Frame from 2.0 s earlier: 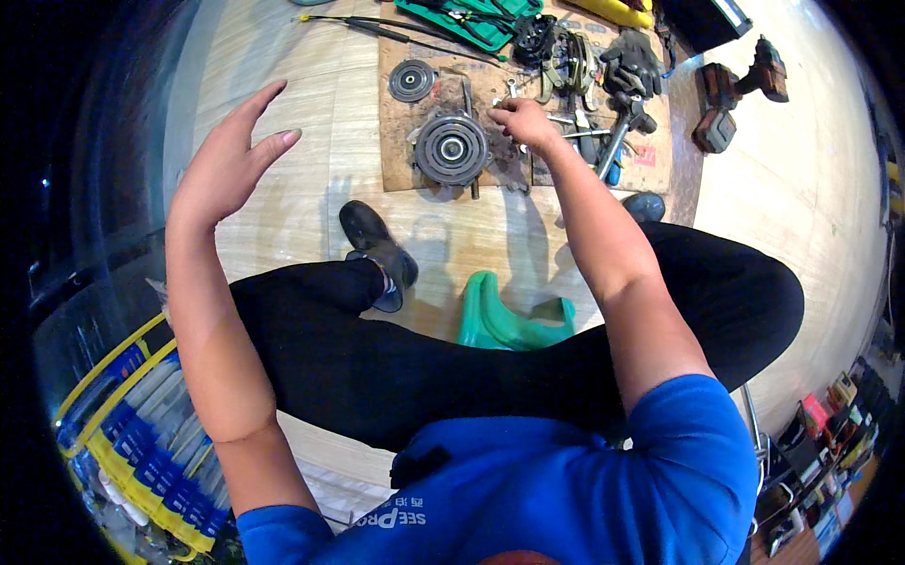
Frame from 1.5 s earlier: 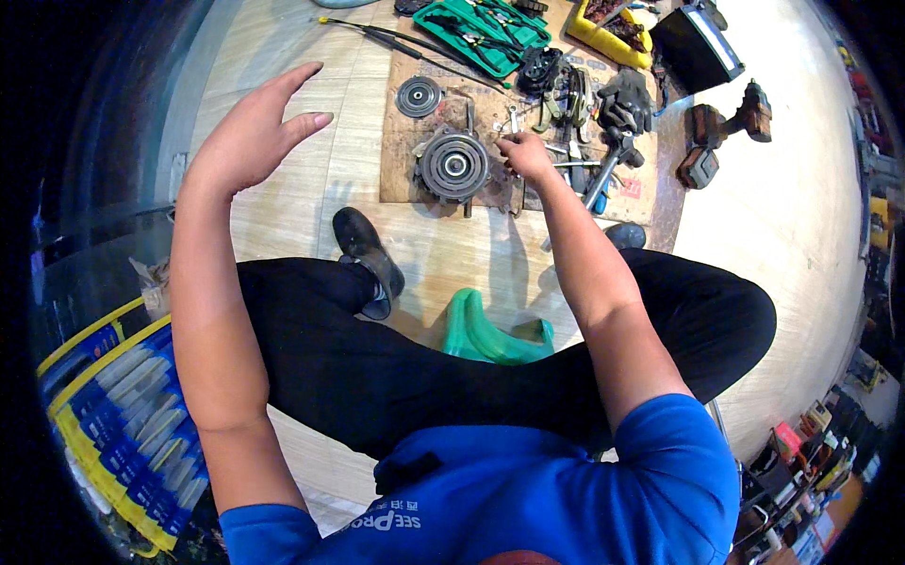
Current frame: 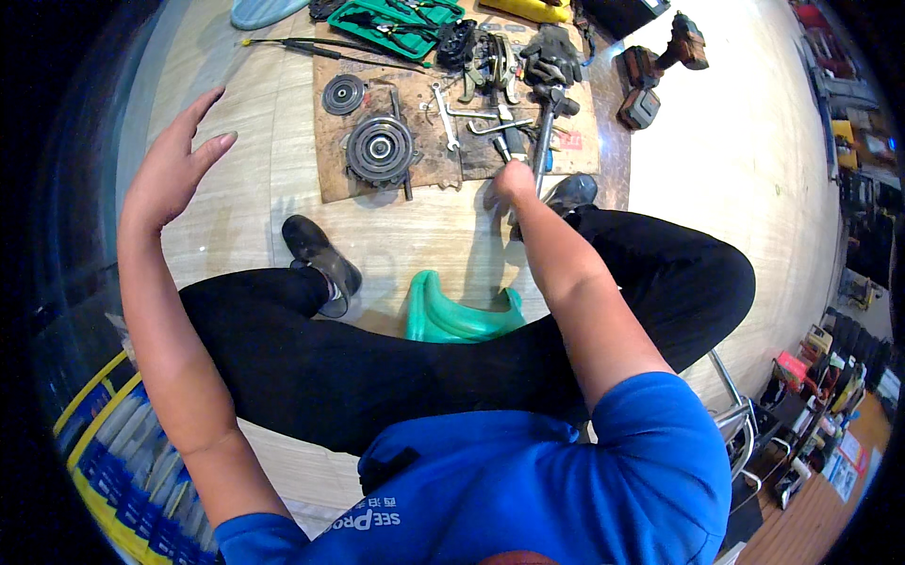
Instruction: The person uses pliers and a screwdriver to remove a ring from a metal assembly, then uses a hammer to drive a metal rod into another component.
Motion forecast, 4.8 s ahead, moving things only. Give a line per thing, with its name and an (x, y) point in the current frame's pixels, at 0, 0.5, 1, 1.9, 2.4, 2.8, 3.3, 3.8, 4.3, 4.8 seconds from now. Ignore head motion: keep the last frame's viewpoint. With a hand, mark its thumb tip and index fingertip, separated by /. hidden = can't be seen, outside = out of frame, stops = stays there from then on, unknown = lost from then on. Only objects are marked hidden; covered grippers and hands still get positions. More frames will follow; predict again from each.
ball-peen hammer: (544, 138) (544, 138) (544, 138) (544, 138) (544, 138) (547, 128) (545, 135) (575, 123) stops
blue-handled screwdriver: (549, 160) (549, 160) (549, 160) (549, 160) (549, 160) (549, 160) (549, 160) (549, 160) (544, 141) (550, 169)
right hand: (504, 172)/(509, 170) (491, 169)/(497, 163) (515, 157)/(519, 152) (454, 159)/(456, 157) (459, 163)/(465, 159) (527, 144)/(535, 141) (533, 160)/(540, 159) (569, 139)/(581, 150) (546, 157)/(550, 157) (547, 181)/(551, 183)

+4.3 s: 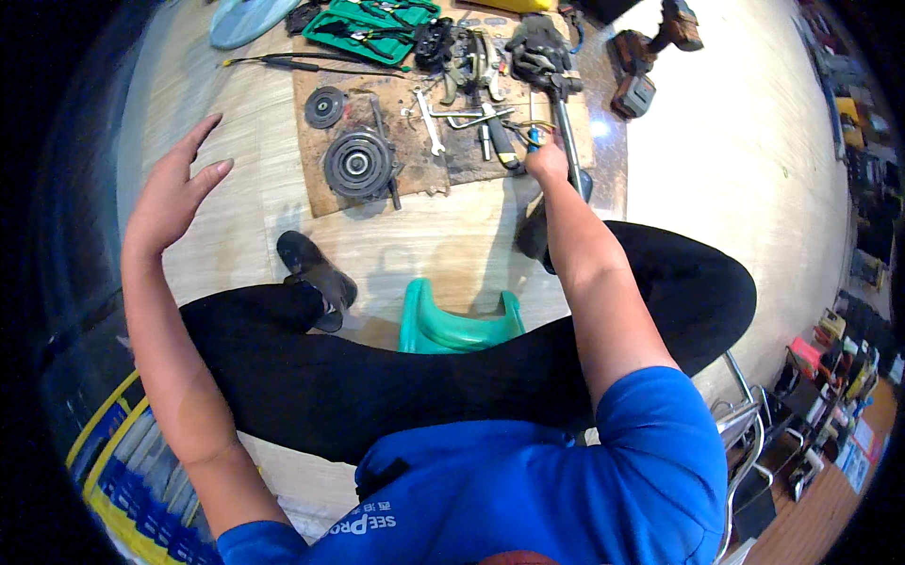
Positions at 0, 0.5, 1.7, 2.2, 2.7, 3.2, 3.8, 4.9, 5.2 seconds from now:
blue-handled screwdriver: (534, 138) (538, 170) (367, 169) (343, 167) (356, 167) (369, 174) (387, 166) (383, 200) (380, 207)
left hand: (224, 163)/(217, 116) (257, 161)/(241, 119) (379, 170)/(338, 151) (383, 172)/(342, 152) (381, 172)/(344, 152) (379, 172)/(341, 153) (369, 173)/(342, 148) (359, 172)/(342, 150) (359, 175)/(337, 153)
right hand: (538, 155)/(543, 155) (539, 180)/(544, 182) (401, 180)/(415, 169) (397, 181)/(405, 177) (398, 182)/(407, 168) (402, 193)/(413, 183) (409, 177)/(422, 171) (395, 211)/(404, 203) (391, 220)/(402, 201)

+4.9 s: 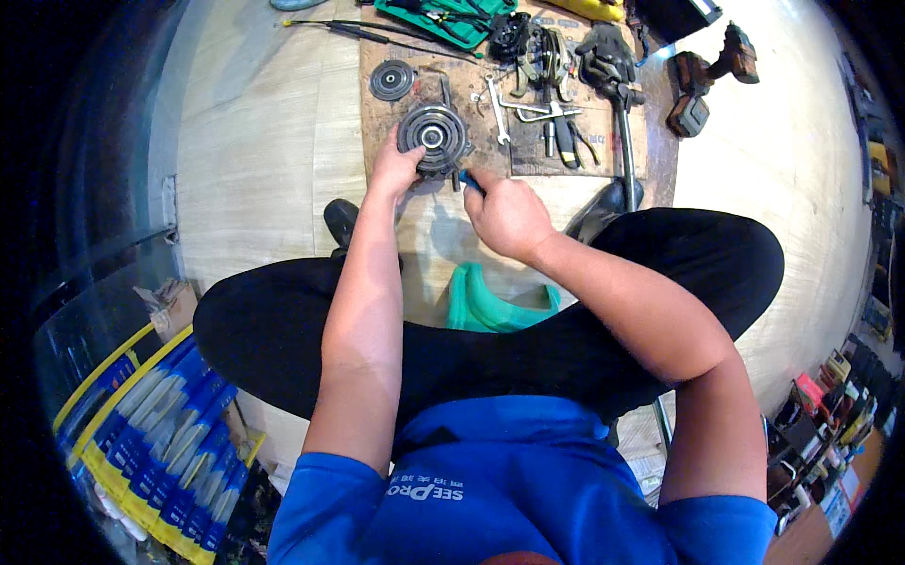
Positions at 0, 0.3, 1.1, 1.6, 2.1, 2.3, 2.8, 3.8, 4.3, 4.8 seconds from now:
ball-peen hammer: (625, 133) (625, 133) (624, 143) (619, 134) (626, 87) (708, 83) (617, 198) (577, 204) (562, 205) (562, 212)
blue-handled screwdriver: (470, 179) (471, 182) (334, 149) (422, 175) (439, 189) (507, 220) (503, 191) (493, 169) (492, 171) (487, 175)
left hand: (423, 150)/(405, 126) (421, 153)/(398, 129) (387, 151)/(382, 135) (451, 188)/(439, 146) (471, 194)/(459, 172) (505, 218)/(498, 195) (509, 191)/(490, 166) (485, 182)/(477, 148) (488, 188)/(480, 152) (483, 191)/(471, 156)
right hand: (471, 192)/(476, 185) (467, 200)/(476, 183) (616, 112)/(628, 119) (616, 133)/(621, 139) (605, 85)/(610, 100) (669, 102)/(669, 106) (573, 223)/(587, 179) (551, 228)/(567, 187) (551, 236)/(565, 193) (547, 244)/(561, 201)

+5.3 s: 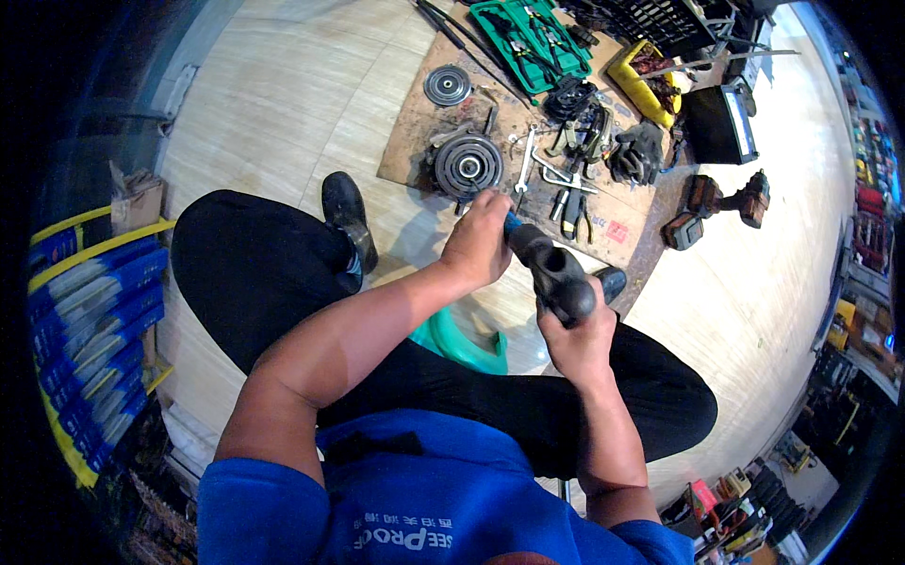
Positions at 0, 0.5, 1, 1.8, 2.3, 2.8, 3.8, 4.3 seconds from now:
ball-peen hammer: (559, 282) (562, 288) (551, 287) (548, 287) (497, 297) (468, 309) (479, 297) (481, 258)
blue-handled screwdriver: (511, 223) (511, 224) (507, 225) (488, 216) (430, 204) (433, 206) (419, 148) (447, 166)
left hand: (501, 237)/(507, 204) (501, 236)/(507, 200) (495, 239)/(502, 202) (504, 213)/(485, 194) (460, 196)/(445, 185) (465, 200)/(447, 188) (458, 150)/(447, 146) (478, 175)/(468, 162)
right hand: (544, 308)/(568, 276) (544, 309)/(569, 278) (538, 311)/(563, 278) (530, 308)/(558, 274) (485, 316)/(505, 271) (468, 328)/(485, 279) (474, 319)/(497, 280) (468, 288)/(500, 240)

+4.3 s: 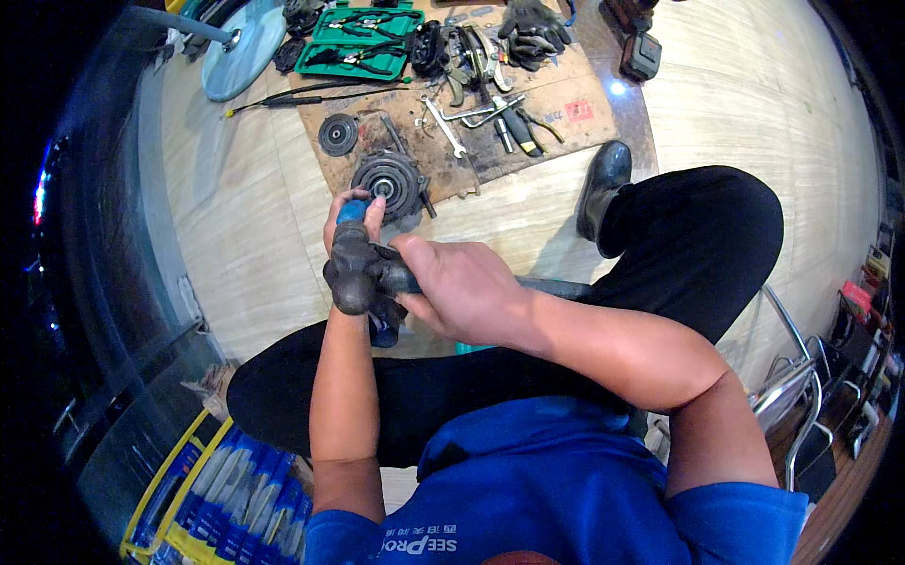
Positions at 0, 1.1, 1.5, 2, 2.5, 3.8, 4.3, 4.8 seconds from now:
ball-peen hammer: (399, 275) (417, 289) (428, 259) (443, 231) (437, 228) (383, 150) (378, 158) (387, 160)
blue-handled screwdriver: (352, 213) (341, 220) (376, 211) (395, 200) (389, 202) (362, 167) hidden hidden
left hand: (380, 197)/(366, 194) (368, 199)/(357, 200) (400, 210)/(381, 197) (408, 208)/(388, 194) (398, 206)/(380, 190) (379, 183)/(370, 158) (381, 186)/(383, 160) (399, 180)/(391, 146)
right hand: (410, 304)/(401, 248) (426, 309)/(415, 258) (439, 290)/(427, 231) (446, 271)/(441, 221) (441, 267)/(437, 219) (404, 196)/(359, 123) (406, 189)/(363, 123) (423, 192)/(379, 126)

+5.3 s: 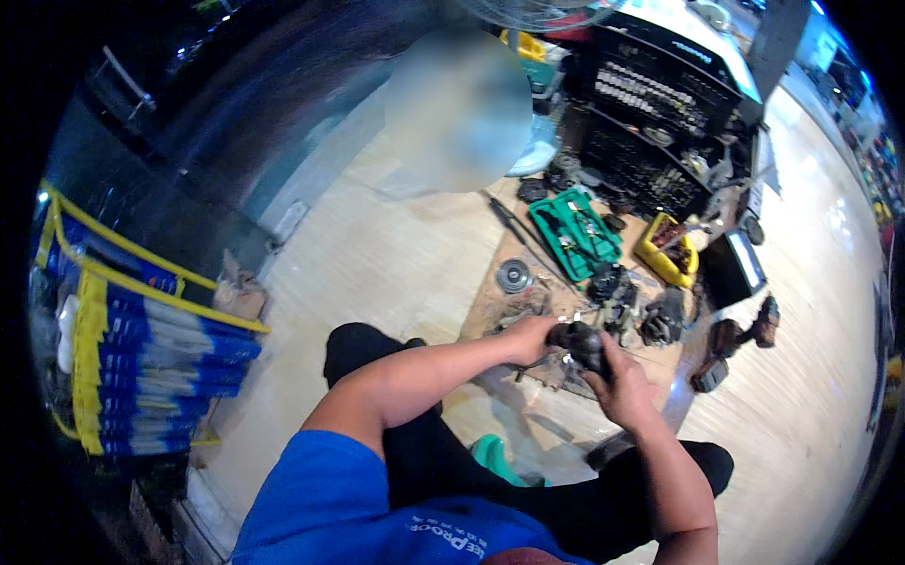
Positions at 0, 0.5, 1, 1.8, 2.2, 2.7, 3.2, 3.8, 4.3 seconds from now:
left hand: (551, 353)/(564, 327) (552, 348)/(562, 326) (541, 347)/(555, 330) (544, 349)/(557, 328) (550, 339)/(557, 323) (548, 341)/(556, 323) (543, 345)/(559, 331) (544, 347)/(559, 327) (536, 339)/(552, 320)

